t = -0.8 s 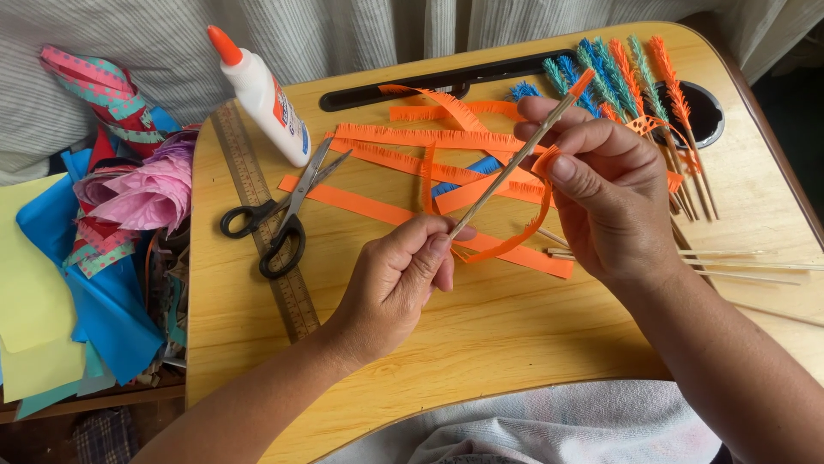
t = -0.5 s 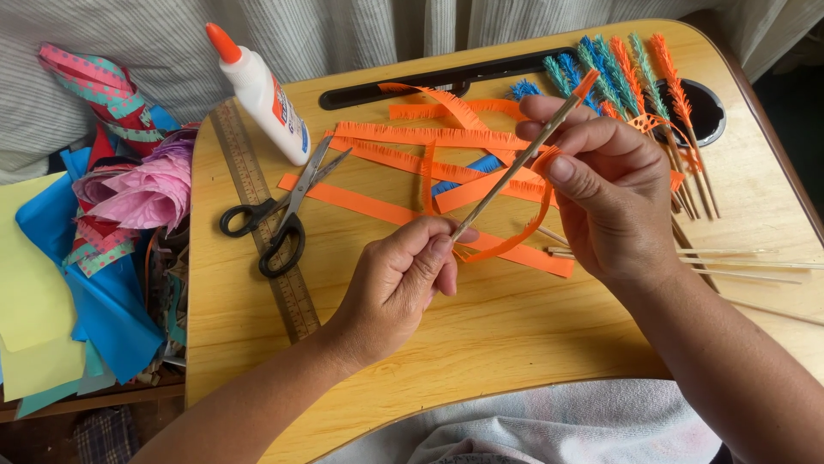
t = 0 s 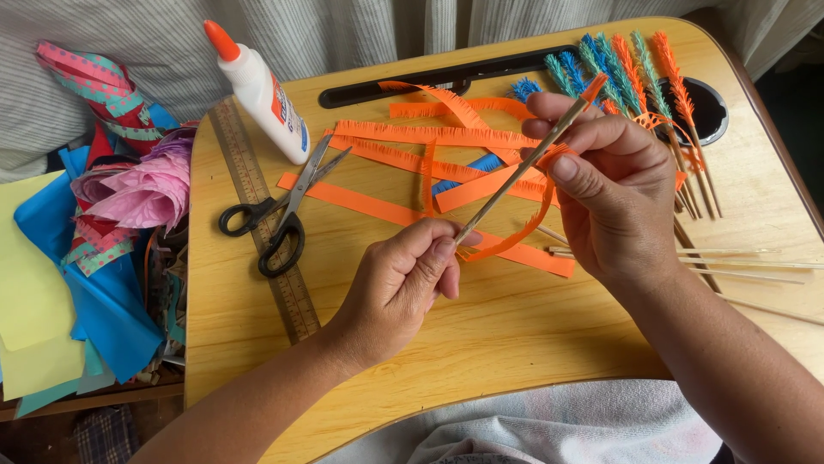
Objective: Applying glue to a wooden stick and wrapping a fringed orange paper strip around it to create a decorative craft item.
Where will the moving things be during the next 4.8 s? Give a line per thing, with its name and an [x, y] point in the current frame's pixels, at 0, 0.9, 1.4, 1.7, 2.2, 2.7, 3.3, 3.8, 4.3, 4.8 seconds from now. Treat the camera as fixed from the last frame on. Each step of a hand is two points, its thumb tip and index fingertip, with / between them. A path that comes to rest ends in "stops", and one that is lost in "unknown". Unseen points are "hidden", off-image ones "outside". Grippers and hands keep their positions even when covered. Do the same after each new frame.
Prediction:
fringed orange paper strip: [539, 217] [542, 209] [553, 183] [553, 184] [559, 184] stops
left hand: [449, 247]/[479, 245] [442, 239]/[463, 241] [435, 227]/[436, 224] [434, 226]/[436, 223] [437, 230]/[439, 227] [438, 231]/[440, 231] [439, 234]/[441, 231] [444, 238]/[445, 235] [441, 236]/[440, 233] [444, 242]/[448, 238]
right hand: [553, 164]/[566, 150] [561, 156]/[575, 149] [603, 134]/[612, 133] [600, 136]/[613, 129] [601, 130]/[622, 128] [601, 130]/[619, 128] [598, 133]/[622, 133] [595, 131]/[626, 133] [593, 133]/[623, 133] [598, 131]/[631, 134]

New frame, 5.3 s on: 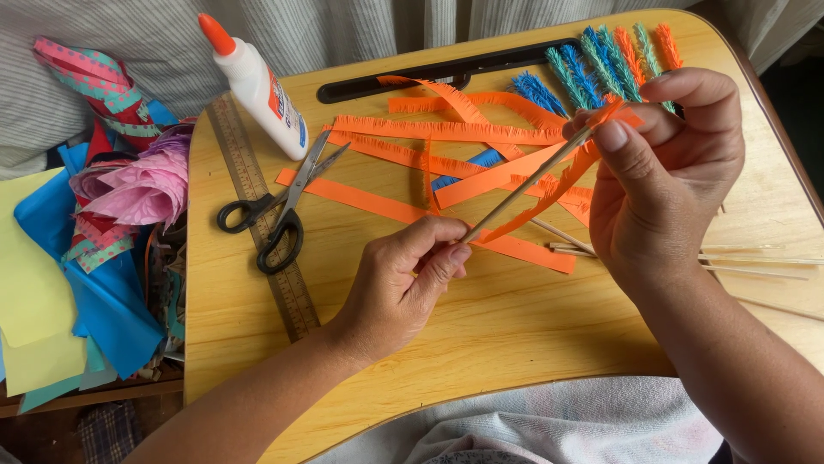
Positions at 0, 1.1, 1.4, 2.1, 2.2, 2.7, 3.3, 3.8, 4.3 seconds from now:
wooden stick with orange tip: [538, 174] [537, 173] [535, 174] [534, 173] [534, 174] [528, 172] [522, 167] stops
fringed orange paper strip: [568, 178] [553, 146] [530, 131] [527, 129] [544, 137] [519, 130] stops
left hand: [462, 253]/[465, 248] [463, 249]/[464, 242] [461, 248]/[463, 246] [460, 247]/[460, 246] [459, 246]/[461, 245] [459, 243]/[458, 243] [454, 236]/[455, 235] [456, 239]/[457, 234] [453, 242]/[459, 243]
right hand: [608, 128]/[660, 98] [598, 130]/[616, 126] [596, 133]/[607, 119] [593, 133]/[602, 113] [593, 130]/[603, 121] [591, 132]/[590, 117] [587, 129]/[582, 102] [590, 125]/[588, 112] [585, 122]/[587, 101]

